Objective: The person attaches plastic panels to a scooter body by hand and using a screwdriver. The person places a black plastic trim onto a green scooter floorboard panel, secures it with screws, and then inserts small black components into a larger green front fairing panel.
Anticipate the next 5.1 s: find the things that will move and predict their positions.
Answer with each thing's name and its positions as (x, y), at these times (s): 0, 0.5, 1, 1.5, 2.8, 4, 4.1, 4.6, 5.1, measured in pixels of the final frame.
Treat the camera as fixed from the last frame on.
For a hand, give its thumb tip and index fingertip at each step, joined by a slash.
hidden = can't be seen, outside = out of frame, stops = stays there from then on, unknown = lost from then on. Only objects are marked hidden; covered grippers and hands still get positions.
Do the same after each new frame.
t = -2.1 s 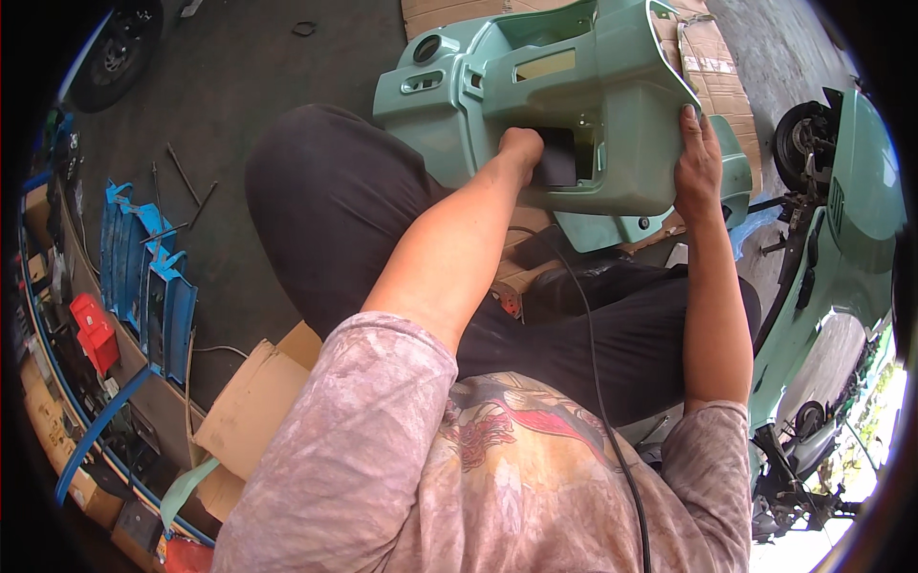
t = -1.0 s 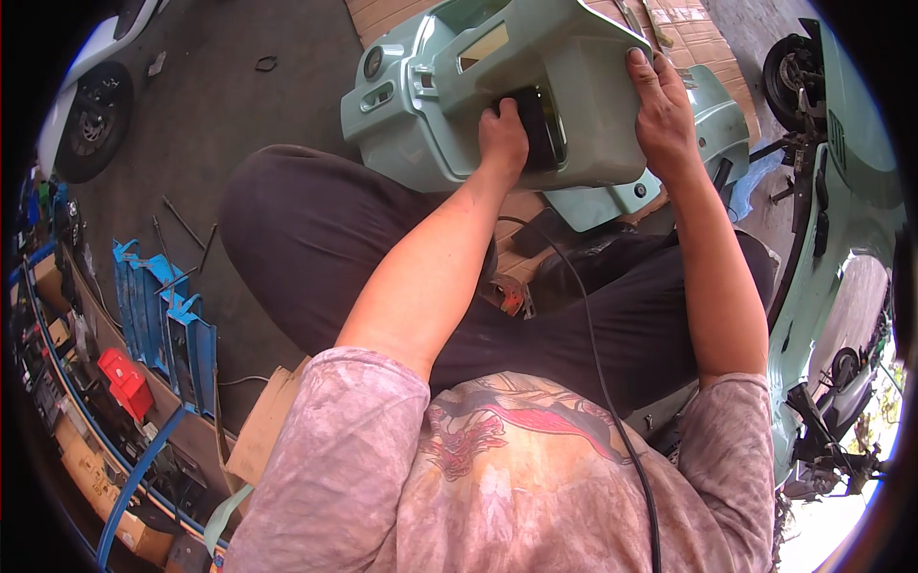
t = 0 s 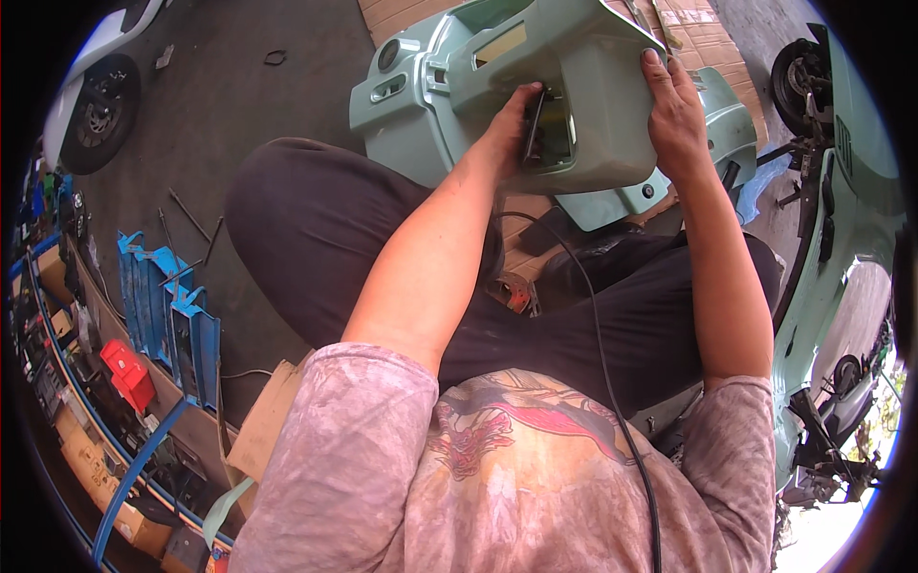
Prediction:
large green fairing panel: (519, 86) (518, 87) (520, 84) (524, 80) (527, 77) (516, 65) stops
black plastic cover with clips: (535, 126) (552, 115) (544, 94) (530, 127) (539, 81) outside outside outside (344, 3)
flat black plastic cover: (544, 232) (544, 232) (544, 232) (544, 232) (544, 232) (544, 232) (544, 232) (551, 222) (597, 145)
left hand: (536, 84)/(559, 108) (555, 153)/(537, 96) (563, 120)/(529, 62) (514, 94)/(535, 101) (520, 98)/(519, 109) outside outside outside outside
right hand: (649, 52)/(628, 59) (661, 56)/(639, 59) (660, 53)/(640, 51) (655, 50)/(633, 50) (670, 58)/(649, 58) (632, 151)/(631, 157) (571, 202)/(573, 193) (546, 222)/(541, 218) (611, 182)/(614, 157)

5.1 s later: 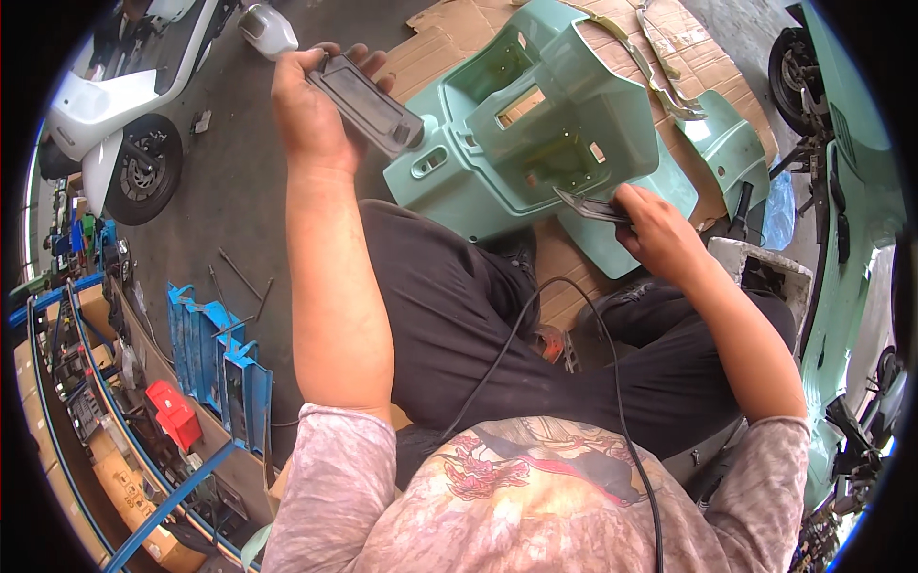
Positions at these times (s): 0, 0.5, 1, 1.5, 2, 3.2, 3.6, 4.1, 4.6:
black plastic cover with clips: (366, 105) (507, 228) (542, 224) (523, 212) (533, 205) (544, 203) (547, 203) (541, 204) (535, 210)
flat black plastic cover: (594, 208) (675, 172) (604, 173) (576, 171) (597, 169) (602, 155) (603, 154) (593, 152) (584, 153)
left hand: (311, 53)/(342, 46) (576, 158)/(563, 157) (562, 165)/(561, 171) (530, 164)/(531, 171) (559, 157)/(559, 170) (568, 149)/(561, 156) (567, 147)/(560, 157) (553, 146)/(544, 154) (547, 151)/(535, 161)
right hand: (620, 232)/(620, 208) (635, 194)/(645, 177) (592, 195)/(593, 181) (565, 193)/(571, 175) (573, 192)/(587, 193) (567, 185)/(613, 182) (569, 186)/(610, 180) (572, 178)/(605, 184) (578, 170)/(605, 182)

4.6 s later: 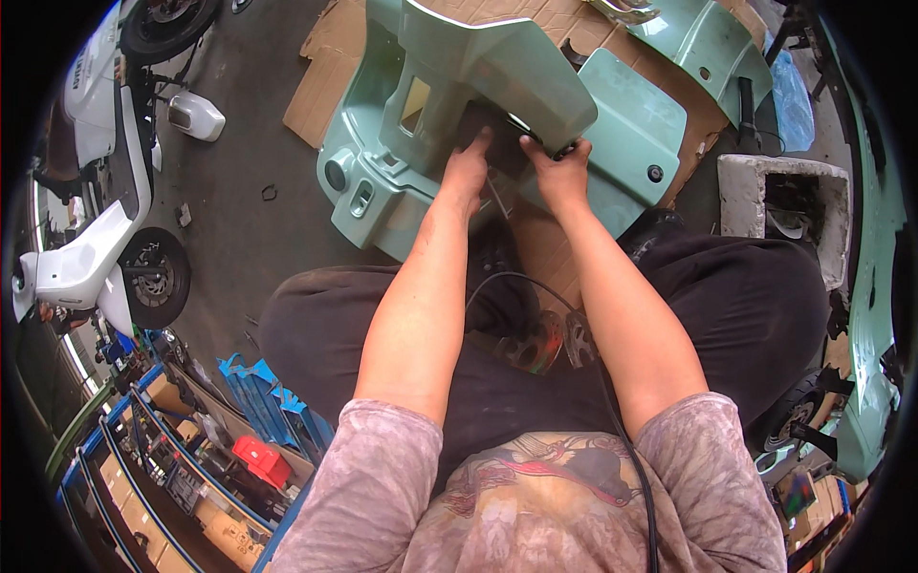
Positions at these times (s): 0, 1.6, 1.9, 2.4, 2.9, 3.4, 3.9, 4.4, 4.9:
black plastic cover with clips: (496, 196) (495, 191) (493, 196) (456, 207) (441, 189) (450, 169) (495, 155) (495, 166) (487, 161)
flat black plastic cover: (493, 139) (496, 142) (487, 145) (465, 167) (488, 117) (524, 238) (498, 218) stops
left hand: (483, 129)/(481, 140) (475, 130)/(486, 135) (461, 137)/(476, 135) (435, 158)/(457, 153) (399, 129)/(446, 110) (393, 117)/(429, 114) (465, 125)/(475, 135) (485, 140)/(496, 144) (482, 146)/(491, 149)
right hand: (522, 139)/(566, 136) (520, 152)/(565, 140) (514, 155)/(560, 136) (482, 186)/(504, 161) (510, 151)/(519, 138) (518, 194)/(544, 203) (506, 173)/(514, 178) (513, 184)/(520, 169) (509, 187)/(513, 170)

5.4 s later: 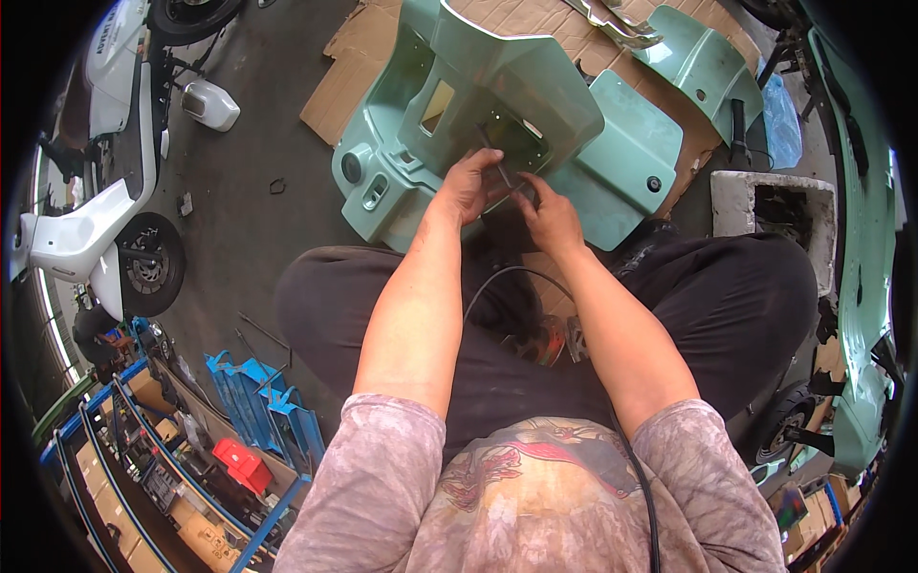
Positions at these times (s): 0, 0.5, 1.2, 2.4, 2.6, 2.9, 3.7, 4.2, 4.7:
flat black plastic cover: (509, 223) (512, 228) (502, 188) (536, 180) (510, 158) (506, 145) (512, 149) (506, 149) (500, 153)
left hand: (496, 150)/(501, 153) (500, 148)/(500, 152) (471, 151)/(485, 160) (533, 204)/(509, 193) (511, 151)/(495, 161) (510, 136)/(489, 149) (495, 127)/(510, 127) (494, 132)/(498, 135) (499, 138)/(474, 149)
right hand: (515, 194)/(523, 178) (526, 198)/(539, 191) (528, 197)/(520, 184) (554, 196)/(552, 189) (524, 181)/(523, 180) (519, 177)/(530, 182) (524, 169)/(570, 148) (523, 156)/(565, 150) (524, 159)/(561, 158)

